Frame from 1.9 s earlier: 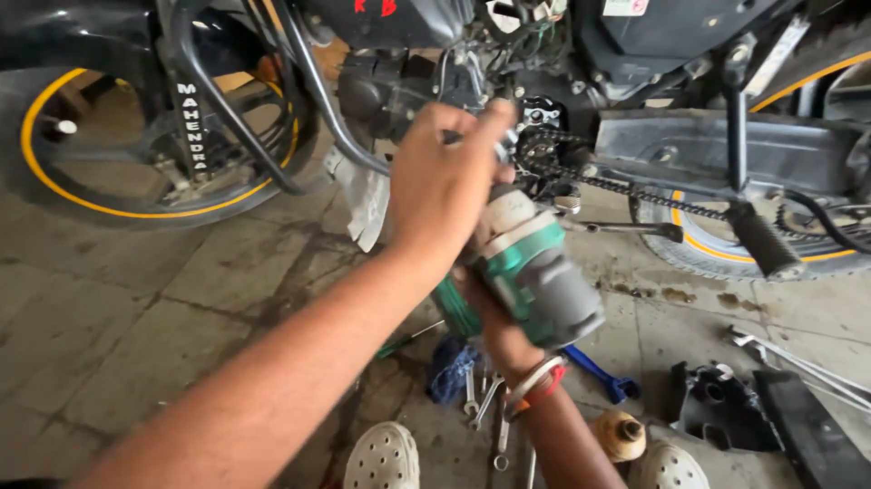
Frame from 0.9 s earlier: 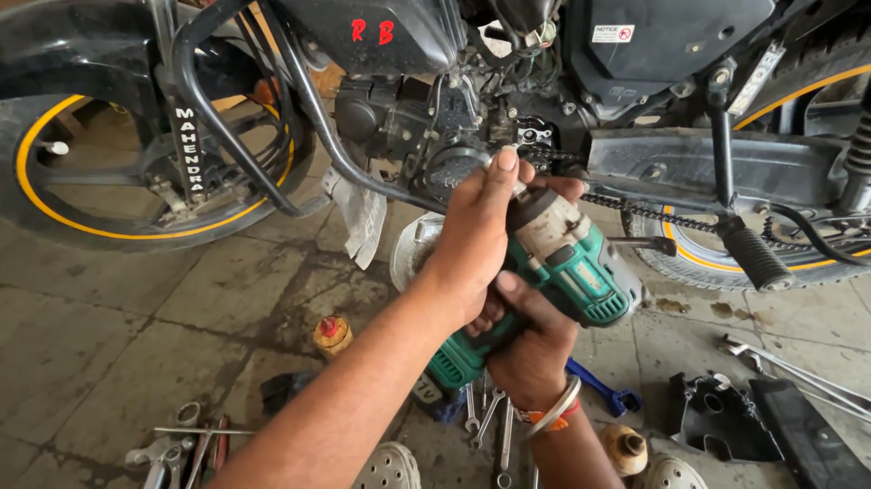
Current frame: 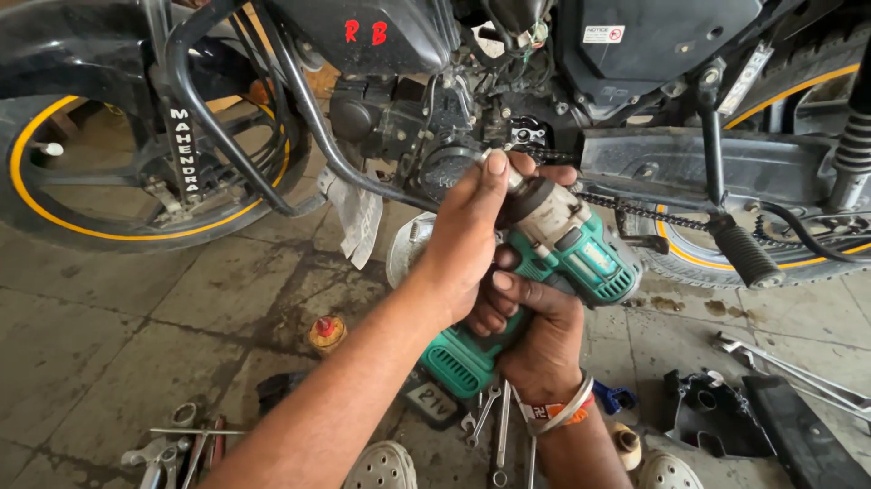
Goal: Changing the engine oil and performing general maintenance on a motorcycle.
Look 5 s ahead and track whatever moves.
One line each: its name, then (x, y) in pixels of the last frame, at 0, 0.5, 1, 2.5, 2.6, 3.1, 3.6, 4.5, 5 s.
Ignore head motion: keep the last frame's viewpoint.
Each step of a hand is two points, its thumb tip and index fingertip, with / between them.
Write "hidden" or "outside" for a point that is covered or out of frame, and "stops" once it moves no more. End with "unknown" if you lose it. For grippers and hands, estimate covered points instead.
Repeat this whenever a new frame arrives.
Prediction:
green cordless impact wrench: (544, 265) (530, 268) (531, 266) (419, 383) (402, 391) (429, 372) (434, 354) (457, 333) (453, 312)
left hand: (494, 151)/(529, 174) (471, 153)/(521, 163) (459, 143)/(503, 168) (441, 273)/(452, 279) (426, 283)/(436, 293) (445, 282)/(437, 278) (451, 278)/(452, 276) (448, 247)/(455, 236) (444, 229)/(454, 223)
right hand: (503, 275)/(502, 263) (499, 280)/(494, 264) (500, 284)/(484, 262) (438, 327)/(416, 345) (424, 333)/(406, 350) (422, 335)/(411, 323) (434, 300)/(410, 319) (484, 277)/(473, 276) (482, 251)/(477, 239)

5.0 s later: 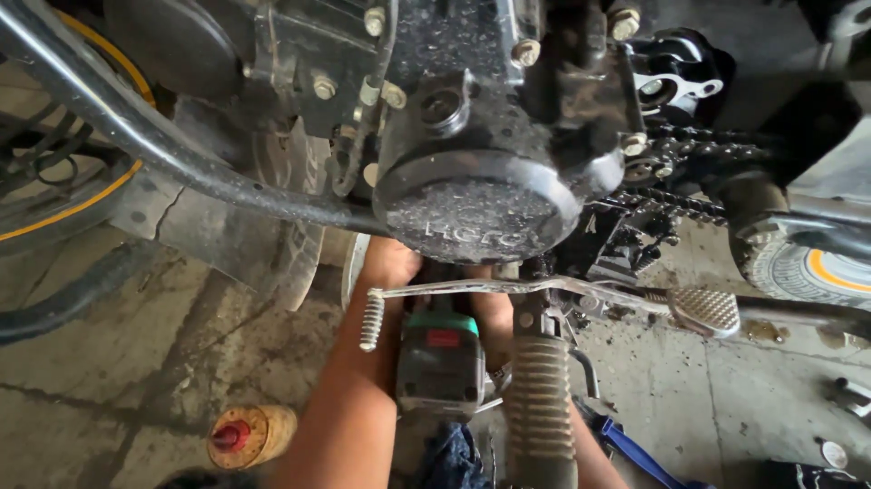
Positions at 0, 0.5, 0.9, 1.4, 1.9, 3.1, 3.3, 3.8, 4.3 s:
green cordless impact wrench: (440, 346) (433, 339) (447, 337) (453, 339) (457, 337) (446, 331) (434, 344) (404, 340) (446, 346)
left hand: (410, 205)/(423, 193) (402, 206)/(417, 193) (414, 193)/(431, 174) (384, 185)/(411, 178) (378, 137)/(410, 126) (392, 187)/(420, 171) (385, 199)/(413, 184) (317, 257)/(343, 243) (268, 290)/(294, 273)
right hand: (483, 263)/(471, 237) (486, 256)/(456, 241) (482, 253)/(453, 249) (479, 253)/(451, 261) (477, 243)/(455, 262) (528, 365)/(520, 365) (532, 395)/(525, 393) (499, 389)/(497, 388) (499, 359)/(498, 360)

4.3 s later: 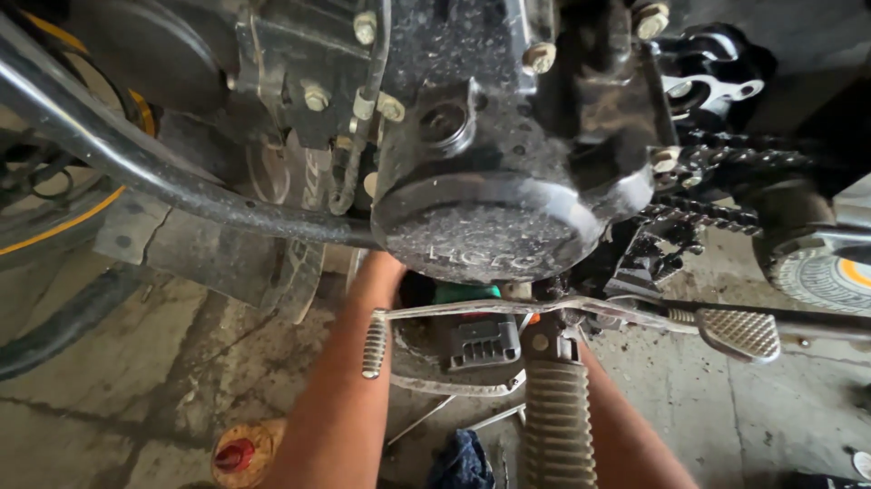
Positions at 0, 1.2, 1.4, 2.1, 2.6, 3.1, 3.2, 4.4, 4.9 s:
green cordless impact wrench: (476, 323) (495, 309) (491, 316) (489, 318) (501, 313) (431, 347) (421, 379) outside outside
oil drain bolt: hidden hidden hidden hidden hidden hidden hidden (444, 294) (469, 264)
left hand: (309, 261)/(333, 246) (292, 216)/(317, 202) (293, 218)/(319, 205) (314, 205)/(339, 190) (422, 156)/(441, 142) (393, 210)/(406, 199) (438, 193)/(437, 178) (459, 312)/(436, 287) (468, 289)/(458, 259)
right hand: (526, 339)/(526, 339) (544, 302)/(540, 302) (542, 298)/(537, 298) (538, 275)/(529, 276) (543, 269)/(534, 270) (454, 277)/(435, 286) (449, 281)/(423, 296) (431, 450)/(394, 472) outside

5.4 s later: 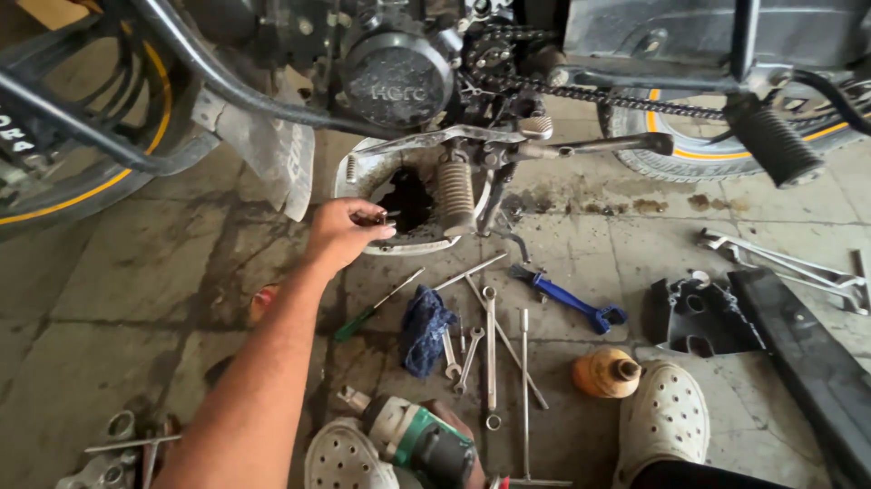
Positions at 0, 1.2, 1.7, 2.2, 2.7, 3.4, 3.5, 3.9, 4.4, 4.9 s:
green cordless impact wrench: (415, 437) (352, 481) stops
oil drain bolt: (385, 217) (376, 203) (374, 204) (370, 201) (379, 203) (380, 208) (386, 207) (387, 217) stops
tan squeeze bottle with dark nozzle: (606, 372) (719, 154) (546, 241) (524, 254) (512, 259) (525, 257) (526, 258) (519, 266) (510, 275) (503, 269)
left hand: (392, 233)/(383, 214) (384, 220)/(375, 195) (383, 218)/(374, 196) (376, 203)/(379, 194) (380, 204)/(380, 188) (394, 220)/(390, 199) (390, 215)/(392, 195) (395, 226)/(393, 206) stops
right hand: outside/(397, 469) (683, 211)/(680, 112) (476, 282)/(550, 190) (451, 291)/(532, 212) (444, 292)/(520, 216) (459, 288)/(528, 219) (460, 289)/(528, 219) (455, 297)/(523, 226) (448, 300)/(518, 231) (442, 300)/(505, 227)

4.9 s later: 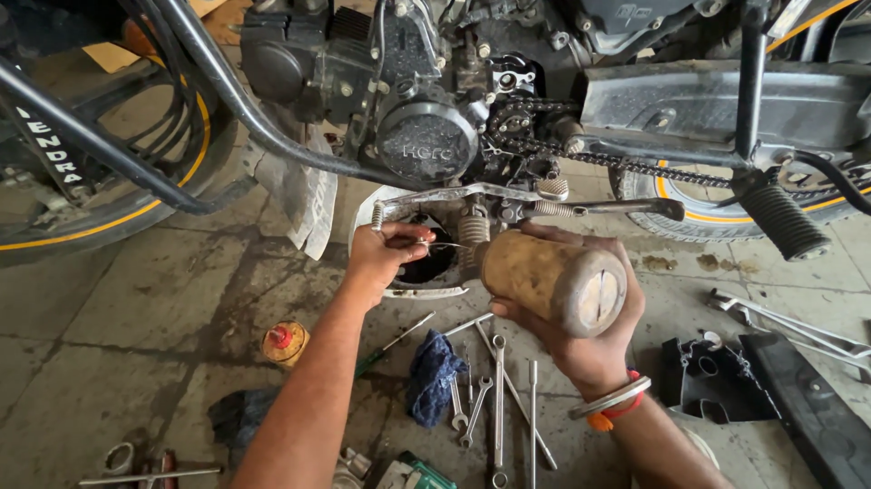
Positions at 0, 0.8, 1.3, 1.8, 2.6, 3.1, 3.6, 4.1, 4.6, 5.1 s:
oil drain bolt: (421, 242) (429, 227) (415, 234) (411, 247) (365, 280) (374, 306) (377, 345) stops
tan squeeze bottle with dark nozzle: (551, 278) (560, 271) (550, 274) (537, 284) (568, 293) (608, 401) (604, 441) stops
blue rag: (433, 375) (433, 375) (433, 375) (433, 375) (433, 375) (433, 375) (433, 375) (419, 380) (749, 249) (774, 287)
left hand: (423, 250)/(425, 233) (423, 234)/(430, 227) (424, 248)/(423, 228) (424, 251)/(423, 235) (366, 275)/(360, 277) (368, 319)/(364, 311) (373, 304)/(368, 308) (365, 293)/(395, 315) (619, 252)/(641, 237) (608, 197)/(653, 297)
right hand: (492, 306)/(553, 242) (499, 299)/(563, 242) (494, 303)/(553, 243) (489, 310)/(547, 250) (581, 267)/(562, 282) (593, 415)/(608, 399) (535, 403)/(550, 364) (429, 377)/(436, 352) (642, 272)/(704, 206) (696, 236)/(685, 253)

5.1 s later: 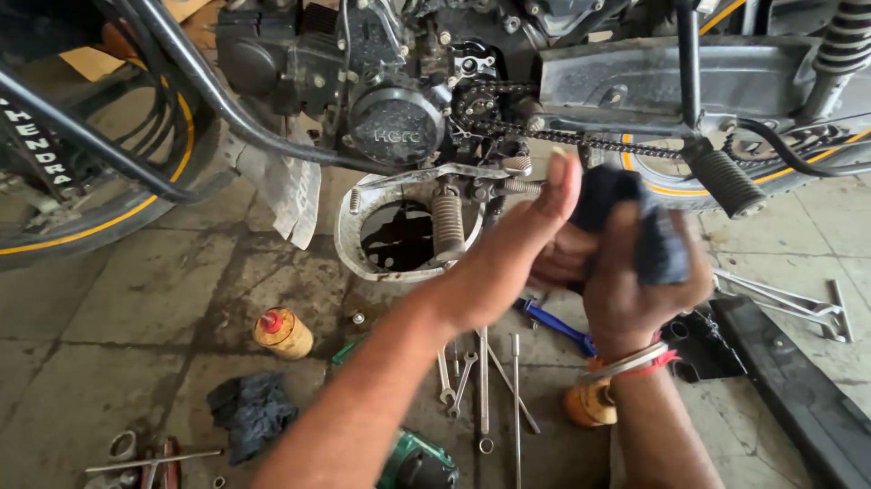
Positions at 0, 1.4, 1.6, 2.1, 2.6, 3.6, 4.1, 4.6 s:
blue rag: (629, 224) (558, 247) (566, 226) (293, 244) (296, 326) (324, 329) (328, 300) (328, 300)
bunch of steel spanners: (467, 383) (467, 383) (467, 383) (467, 383) (467, 383) (456, 268) (440, 270) (440, 273)
left hand: (543, 169)/(601, 262) (547, 265)/(553, 207) (550, 280)/(553, 209) (327, 246)/(303, 252) (298, 356)/(280, 356) (321, 373)/(297, 355) (372, 376)/(348, 340) (401, 318)/(390, 308)
right hand: (636, 206)/(630, 222) (581, 225)/(568, 230) (598, 208)/(590, 205) (480, 289)/(485, 290) (483, 349)/(519, 357) (481, 334)/(501, 340) (475, 354)/(492, 354) (470, 363)/(485, 364)

